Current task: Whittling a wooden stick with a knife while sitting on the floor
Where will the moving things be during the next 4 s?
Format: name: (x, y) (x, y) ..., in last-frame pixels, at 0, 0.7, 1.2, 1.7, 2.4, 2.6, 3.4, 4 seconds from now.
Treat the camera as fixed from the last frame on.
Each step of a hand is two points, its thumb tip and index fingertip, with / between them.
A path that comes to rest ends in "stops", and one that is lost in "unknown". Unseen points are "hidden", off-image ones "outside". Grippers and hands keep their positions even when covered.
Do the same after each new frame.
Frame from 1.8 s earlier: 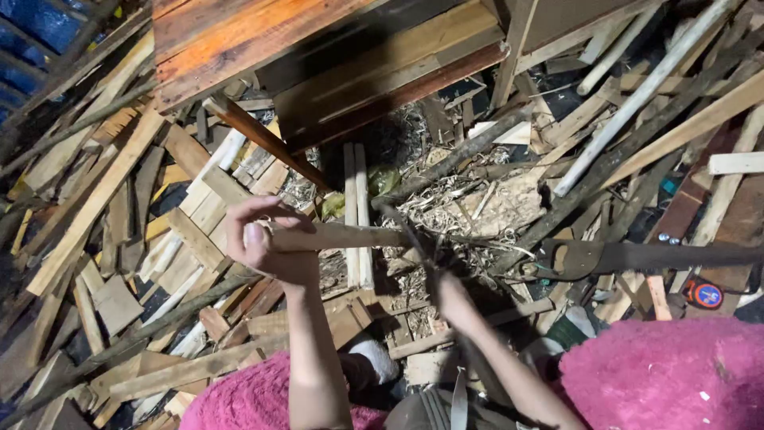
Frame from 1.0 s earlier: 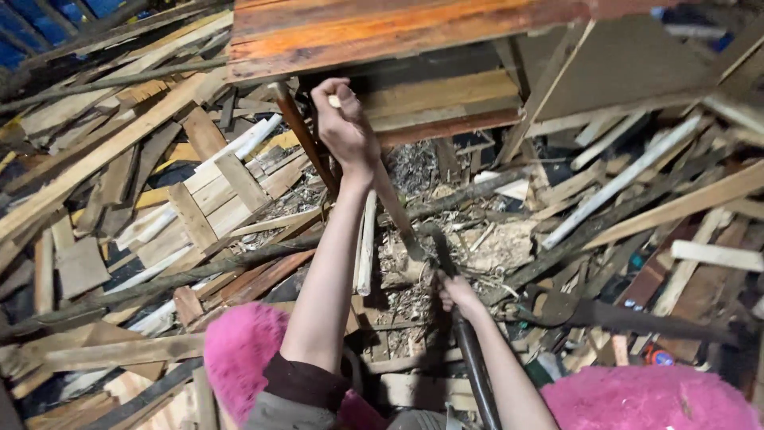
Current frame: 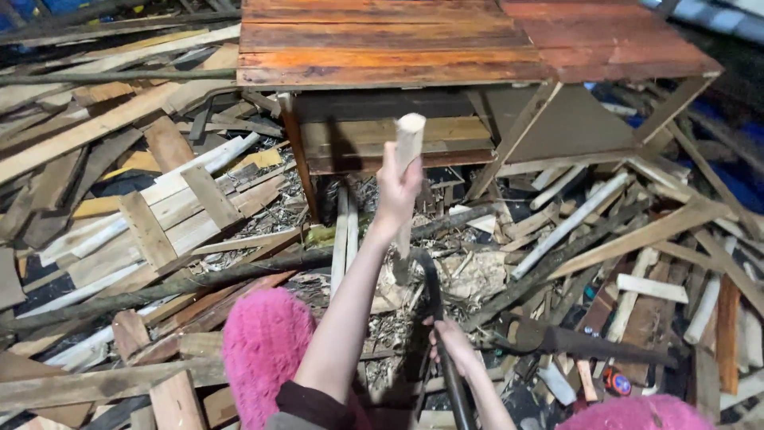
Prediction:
peeled wooden stick: (405, 201) (407, 194) (402, 207) (397, 205) (401, 203) (397, 202) (381, 206) (380, 205)
long-handled curved knife: (442, 338) (442, 307) (435, 322) stops
left hand: (418, 159)/(414, 154) (417, 157)/(414, 155) (407, 166)/(406, 153) (395, 167)/(397, 155) (405, 162)/(407, 164) (408, 164)/(396, 165) (374, 165)/(366, 155) (386, 158)/(365, 150)
right hand: (439, 325)/(427, 324) (433, 297)/(428, 313) (427, 308)/(424, 324) (422, 309)/(420, 325) (423, 318)/(421, 333) (424, 309)/(419, 325) stops

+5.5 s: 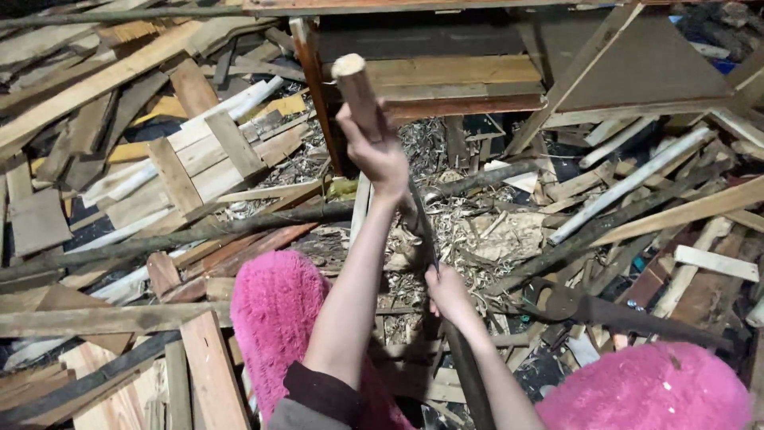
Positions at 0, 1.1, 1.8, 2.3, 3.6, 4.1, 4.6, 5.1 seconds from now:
peeled wooden stick: (386, 161) (387, 165) (404, 158) (414, 167) (414, 153) (400, 158) (404, 157) (397, 163)
left hand: (386, 101)/(369, 94) (395, 116)/(378, 110) (416, 123)/(410, 134) (433, 119)/(428, 138) (431, 107)/(423, 122) (410, 109)/(409, 130) (416, 113)/(415, 128) (413, 133)/(403, 130)
right hand: (431, 271)/(426, 285) (430, 269)/(425, 287) (439, 269)/(432, 285) (439, 284)/(436, 300) (439, 273)/(434, 289) (433, 277)/(429, 294) (432, 274)/(430, 296) (428, 273)/(424, 291)

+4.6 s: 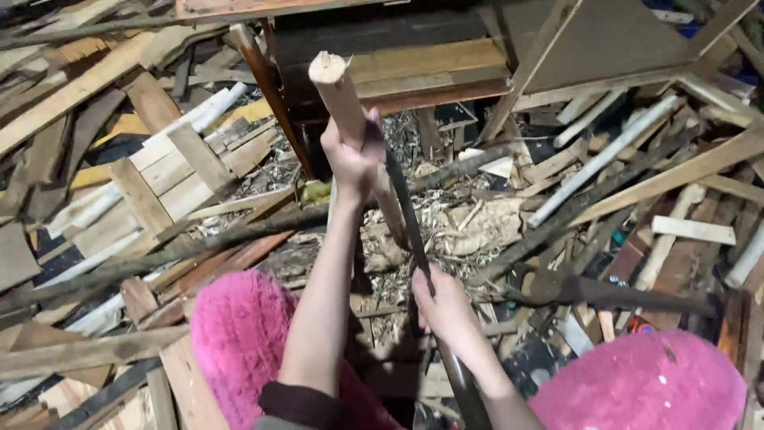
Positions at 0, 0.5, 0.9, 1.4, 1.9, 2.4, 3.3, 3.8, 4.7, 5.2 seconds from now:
peeled wooden stick: (370, 162) (365, 169) (374, 172) (367, 162) (375, 165) (376, 167) (352, 172) (370, 170) (355, 163) (356, 166)
left hand: (378, 114)/(378, 130) (378, 135)/(367, 133) (385, 124)/(382, 130) (388, 120)/(372, 131) (389, 118)/(390, 149) (386, 120)/(386, 155) (344, 120)/(343, 124) (377, 128)/(375, 129) (356, 112)/(360, 123) (360, 113)/(358, 126)

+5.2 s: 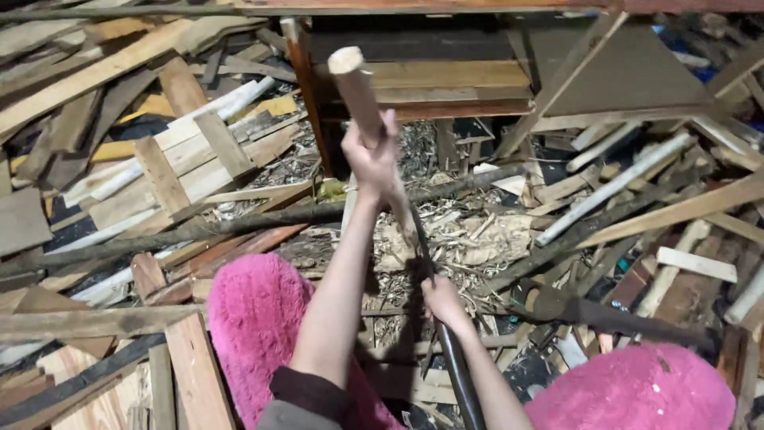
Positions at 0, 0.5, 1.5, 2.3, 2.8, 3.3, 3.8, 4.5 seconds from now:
peeled wooden stick: (386, 162) (382, 159) (363, 157) (382, 159) (384, 150) (387, 159) (374, 158) (383, 164)
left hand: (396, 112)/(393, 124) (387, 109)/(388, 124) (367, 106)/(354, 112) (396, 112)/(398, 133) (396, 105)/(395, 134) (400, 114)/(401, 147) (381, 115)/(383, 137) (390, 110)/(389, 138)

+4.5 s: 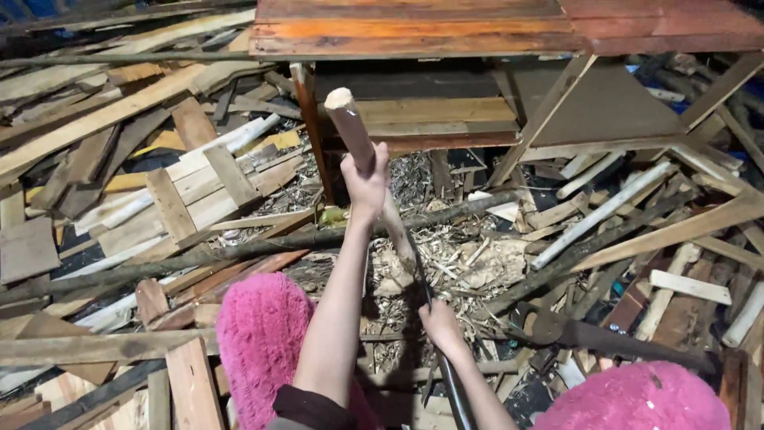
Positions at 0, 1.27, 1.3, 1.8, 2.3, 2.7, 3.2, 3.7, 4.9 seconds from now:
peeled wooden stick: (378, 191) (374, 167) (375, 170) (373, 182) (386, 192) (389, 191) (385, 190) (385, 184) (390, 194)
long-handled curved knife: (433, 320) (434, 303) (435, 306) (434, 305) (436, 308) (436, 308) (433, 308) (434, 313) (430, 319)
left hand: (385, 143)/(384, 167) (384, 140)/(366, 133) (383, 139)/(365, 132) (383, 146)/(356, 135) (398, 155)/(374, 146) (400, 154)/(388, 147) (394, 153)/(379, 150) (394, 150)/(383, 146) (399, 158)/(387, 137)
right hand: (425, 308)/(424, 322) (425, 292)/(421, 306) (425, 291)/(421, 306) (420, 289)/(419, 310) (423, 290)/(420, 308) (425, 292)/(422, 307) (422, 292)/(421, 306) (420, 292)/(416, 307) (417, 302)/(415, 323)

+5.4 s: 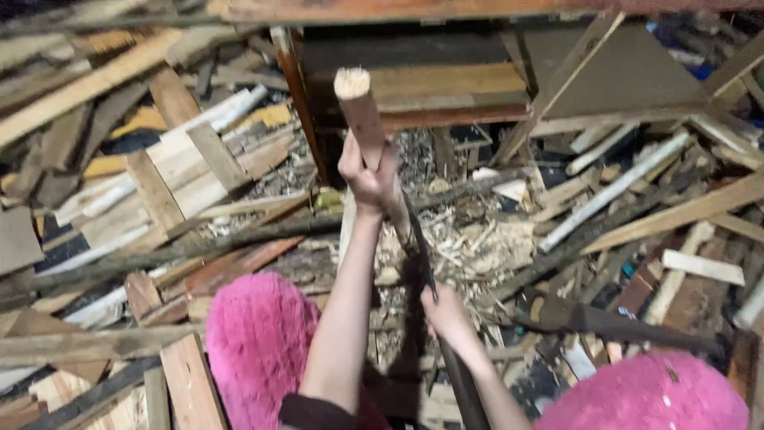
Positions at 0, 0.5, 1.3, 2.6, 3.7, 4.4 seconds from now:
left hand: (391, 141)/(371, 119) (395, 146)/(390, 156) (379, 142)/(377, 157) (380, 141)/(379, 155) (386, 135)/(374, 150) (383, 141)/(381, 143)

